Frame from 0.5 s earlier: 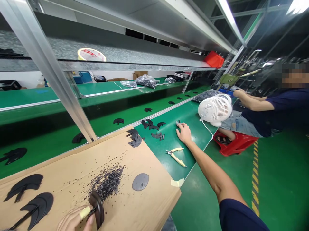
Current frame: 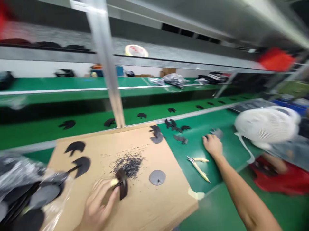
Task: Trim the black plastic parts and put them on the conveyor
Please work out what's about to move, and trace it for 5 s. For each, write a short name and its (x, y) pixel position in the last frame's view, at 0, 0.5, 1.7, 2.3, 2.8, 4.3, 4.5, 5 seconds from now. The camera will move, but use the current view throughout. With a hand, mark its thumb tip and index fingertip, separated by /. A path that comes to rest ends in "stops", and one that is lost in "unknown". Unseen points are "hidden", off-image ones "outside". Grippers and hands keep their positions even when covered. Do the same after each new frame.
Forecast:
black oval plastic disc: (157, 177) (157, 177) (157, 177) (157, 177) (157, 177) (127, 151) (128, 162) (124, 177)
curved black plastic part: (122, 184) (121, 166) hidden (117, 162) (89, 152) (114, 168) (115, 170) (111, 171)
curved black plastic part: (68, 124) (68, 124) (74, 118) (96, 134) stops
left hand: (115, 186)/(118, 182) (114, 171)/(115, 168) (128, 162)/(125, 165) (111, 165)/(114, 163) (82, 155)/(86, 152) (113, 160)/(110, 156) (112, 164)/(109, 163) (114, 162)/(113, 162)

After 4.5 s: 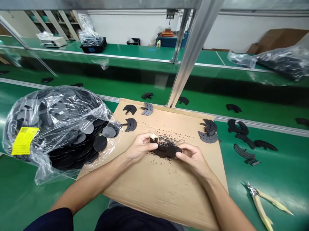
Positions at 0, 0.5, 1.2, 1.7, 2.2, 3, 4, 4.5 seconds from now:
black oval plastic disc: (173, 151) (167, 163) (167, 162) (163, 158) (166, 156) (166, 161) (160, 161) (160, 173)
curved black plastic part: (160, 151) (156, 150) (158, 155) (162, 154) (161, 153) (162, 157) (162, 158) (153, 173)
left hand: (160, 145)/(155, 141) (161, 144)/(159, 142) (163, 144)/(161, 148) (169, 163)/(169, 153) (167, 157)/(169, 150) (166, 162)/(171, 153) (166, 169)/(169, 155) (164, 167)/(166, 167)
right hand: (176, 152)/(176, 150) (172, 162)/(171, 161) (172, 160)/(173, 161) (170, 158)/(170, 157) (165, 164)/(171, 157) (165, 161)/(163, 162) (167, 162)/(166, 158) (166, 166)/(164, 166)

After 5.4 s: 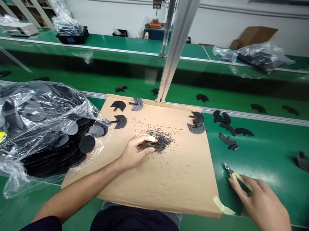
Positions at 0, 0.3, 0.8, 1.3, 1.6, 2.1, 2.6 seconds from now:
yellow-handled cutters: (235, 177) (191, 153) (167, 143) (170, 143) (172, 142) (176, 140) (173, 143)
black oval plastic disc: (149, 147) (146, 145) (150, 144) (152, 146) (150, 146) (152, 141) (154, 147)
left hand: (156, 147)/(156, 141) (155, 147)/(156, 141) (153, 147)/(155, 140) (154, 149)/(157, 142) (155, 148)/(155, 141) (150, 141)/(151, 137) (149, 142)/(157, 139)
right hand: (230, 177)/(234, 174) (189, 156)/(185, 144) (167, 150)/(163, 137) (167, 151)/(164, 141) (168, 149)/(166, 140) (173, 148)/(166, 141) (168, 149)/(167, 138)

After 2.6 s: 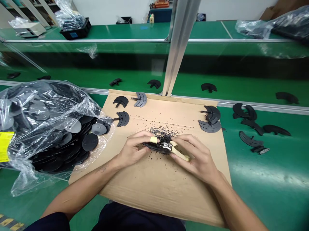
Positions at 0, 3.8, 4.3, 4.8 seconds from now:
yellow-handled cutters: (176, 150) hidden (201, 158) (201, 158)
curved black plastic part: (116, 81) (109, 76) (102, 74) (147, 130)
left hand: (152, 143)/(159, 140) (112, 79)/(111, 75) (106, 73)/(105, 68) (142, 134)/(137, 120)

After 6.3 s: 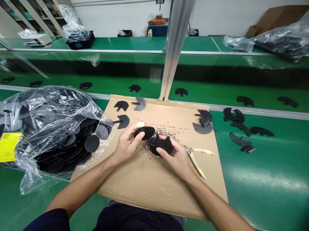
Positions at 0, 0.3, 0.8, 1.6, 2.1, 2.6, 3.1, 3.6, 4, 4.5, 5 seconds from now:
yellow-handled cutters: (196, 157) (196, 157) (196, 157) (196, 157) (196, 157) (196, 157) (192, 153) (164, 144) (164, 147) (169, 144) (168, 148)
curved black plastic part: (161, 146) (158, 150) (156, 152) (153, 150) (151, 151) (148, 149) (142, 144) (145, 141) (146, 143) (146, 144) (154, 140)
black oval plastic disc: (144, 133) (152, 143) (155, 146) (154, 152) (152, 153) (148, 152) (142, 148) (143, 144) (146, 146) (145, 146) (147, 139)
left hand: (144, 133)/(146, 126) (151, 140)/(153, 136) (153, 143)/(150, 141) (154, 153)/(157, 143) (154, 157)/(156, 146) (154, 153)/(156, 143) (152, 148)/(151, 142) (152, 145)/(152, 140) (153, 148)/(153, 142) (153, 149)/(154, 142) (148, 137)/(145, 133)
right hand: (157, 146)/(156, 135) (153, 148)/(153, 146) (156, 145)/(157, 149) (158, 151)/(153, 149) (156, 153)/(151, 151) (158, 151)/(156, 143) (191, 158)/(193, 146) (162, 147)/(159, 138) (162, 151)/(160, 139) (165, 147)/(164, 138) (164, 150)/(161, 144)

